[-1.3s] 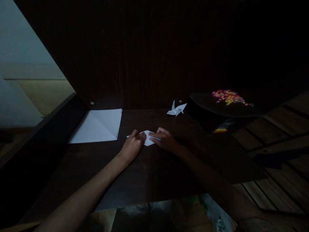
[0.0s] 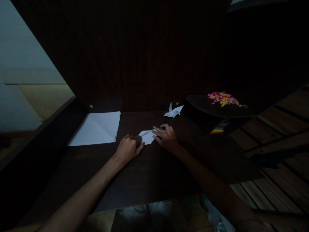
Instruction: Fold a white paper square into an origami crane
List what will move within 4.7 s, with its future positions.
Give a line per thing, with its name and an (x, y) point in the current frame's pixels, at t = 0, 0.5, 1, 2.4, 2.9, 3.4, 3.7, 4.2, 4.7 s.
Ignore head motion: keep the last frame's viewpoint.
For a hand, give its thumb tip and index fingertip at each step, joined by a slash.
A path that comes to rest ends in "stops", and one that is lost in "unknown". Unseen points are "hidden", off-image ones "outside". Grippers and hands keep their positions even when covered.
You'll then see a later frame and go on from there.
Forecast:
left hand: (144, 144)/(140, 143) (146, 146)/(149, 143) (145, 147)/(147, 137) stops
right hand: (153, 137)/(151, 132) (151, 142)/(148, 138) (151, 146)/(148, 138) stops

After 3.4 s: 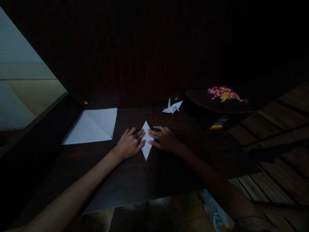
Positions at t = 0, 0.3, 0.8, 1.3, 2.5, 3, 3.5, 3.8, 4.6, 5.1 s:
left hand: (145, 142)/(146, 133) (145, 142)/(146, 134) (144, 138)/(146, 138) (145, 135)/(146, 136) (144, 136)/(144, 134) (145, 139)/(145, 132) (145, 141)/(145, 133) (146, 142)/(145, 132) (144, 140)/(146, 134) (142, 145)/(149, 133)

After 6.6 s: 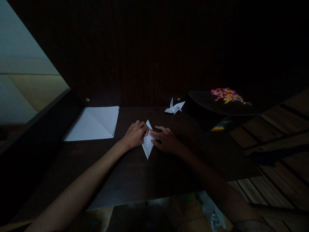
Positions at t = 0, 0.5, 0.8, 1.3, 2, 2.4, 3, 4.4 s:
left hand: (146, 133)/(147, 133) (147, 134)/(147, 135) (147, 135)/(146, 135) (147, 136)/(146, 136) (146, 140)/(147, 132) (146, 139)/(147, 133) (146, 142)/(148, 131) (147, 148)/(148, 129)

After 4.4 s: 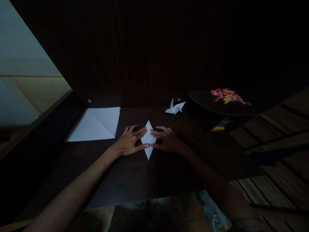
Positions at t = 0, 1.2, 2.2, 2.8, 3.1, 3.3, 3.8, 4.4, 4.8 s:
left hand: (148, 148)/(149, 130) (150, 150)/(152, 133) (150, 150)/(153, 140) (150, 153)/(154, 137) (148, 145)/(148, 124) (147, 143)/(144, 122) (145, 143)/(144, 122) (146, 144)/(144, 132) (146, 140)/(146, 135)
right hand: (151, 146)/(149, 134) (151, 146)/(148, 135) (151, 144)/(149, 133) (152, 143)/(149, 134) (151, 144)/(149, 134) (151, 144)/(149, 134) (151, 144)/(150, 128) (152, 143)/(150, 136) (151, 140)/(152, 135)

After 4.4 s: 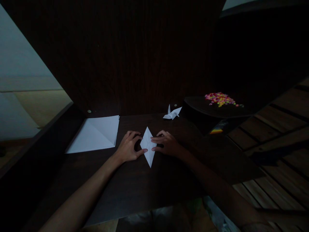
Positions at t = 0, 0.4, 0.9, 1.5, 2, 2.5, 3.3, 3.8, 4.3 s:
left hand: (147, 151)/(144, 139) (146, 147)/(146, 142) (147, 146)/(148, 140) (142, 143)/(148, 142) (147, 151)/(148, 150) (147, 148)/(148, 145) (146, 144)/(148, 137) (147, 145)/(149, 138) (146, 140)/(147, 141)
right hand: (152, 150)/(150, 142) (151, 146)/(152, 142) (151, 144)/(152, 135) (150, 148)/(149, 148) (150, 150)/(148, 148) (150, 148)/(147, 145) (150, 142)/(150, 144) (152, 141)/(149, 142) (159, 130)/(157, 128)

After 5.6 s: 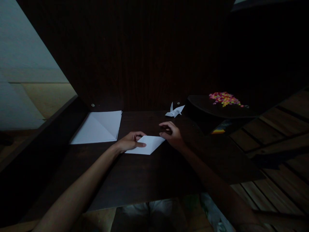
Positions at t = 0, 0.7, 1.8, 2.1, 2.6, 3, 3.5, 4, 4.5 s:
right hand: (158, 133)/(158, 127) (150, 141)/(149, 139) (151, 143)/(149, 143) stops

